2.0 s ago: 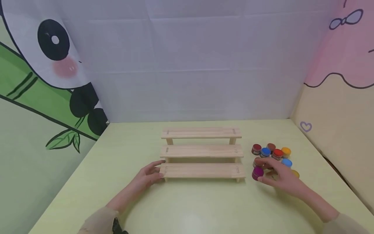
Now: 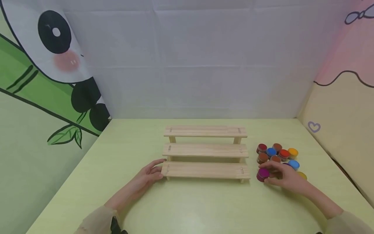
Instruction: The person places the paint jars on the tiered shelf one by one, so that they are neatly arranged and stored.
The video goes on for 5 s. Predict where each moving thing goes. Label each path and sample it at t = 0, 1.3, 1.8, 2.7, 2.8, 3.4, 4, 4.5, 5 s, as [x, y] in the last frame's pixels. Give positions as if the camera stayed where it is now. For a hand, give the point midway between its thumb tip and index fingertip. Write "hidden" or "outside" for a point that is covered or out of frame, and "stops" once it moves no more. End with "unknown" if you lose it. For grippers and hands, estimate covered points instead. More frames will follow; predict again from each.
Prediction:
magenta paint jar: [263, 175] [255, 146] [236, 138] [206, 128] [202, 128] [181, 130] [176, 129] stops
right hand: [256, 173] [249, 145] [231, 136] [200, 127] [196, 126] [175, 128] [170, 128] stops

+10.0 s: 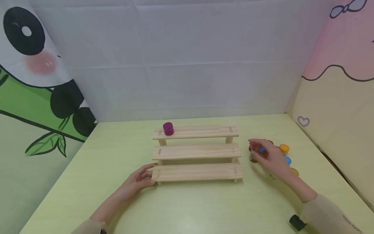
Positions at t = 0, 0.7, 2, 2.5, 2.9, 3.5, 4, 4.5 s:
brown paint jar: [254, 157] [254, 157] [255, 156] [255, 156] [255, 153] [253, 139] [246, 130] [236, 125]
right hand: [245, 146] [248, 151] [247, 156] [247, 156] [249, 153] [247, 138] [240, 129] [229, 125]

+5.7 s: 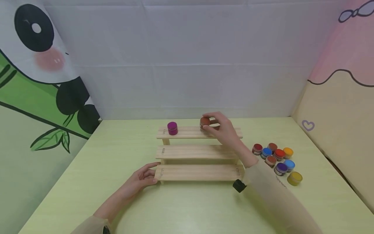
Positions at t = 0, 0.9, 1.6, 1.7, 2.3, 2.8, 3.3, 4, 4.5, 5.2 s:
brown paint jar: [205, 123] [193, 127] stops
right hand: [198, 121] [186, 125] stops

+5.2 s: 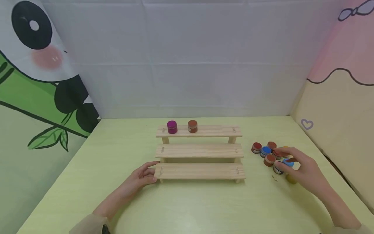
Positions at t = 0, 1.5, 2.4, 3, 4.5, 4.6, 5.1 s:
mustard yellow paint jar: [292, 179] [293, 176] [296, 170] [294, 163] [261, 140] [258, 138] [242, 132]
right hand: [269, 158] [286, 174] [288, 167] [287, 161] [255, 140] [252, 138] [236, 132]

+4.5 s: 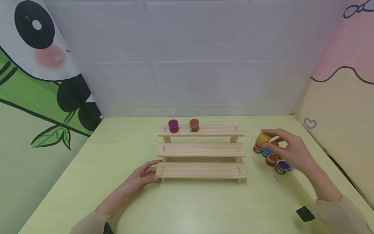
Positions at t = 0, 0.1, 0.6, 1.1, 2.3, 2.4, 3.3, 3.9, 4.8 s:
mustard yellow paint jar: [263, 140] [260, 138] [244, 132] [231, 128] [214, 125] stops
right hand: [257, 139] [254, 138] [238, 131] [225, 128] [208, 122] [208, 122] [208, 123] [210, 122] [228, 125]

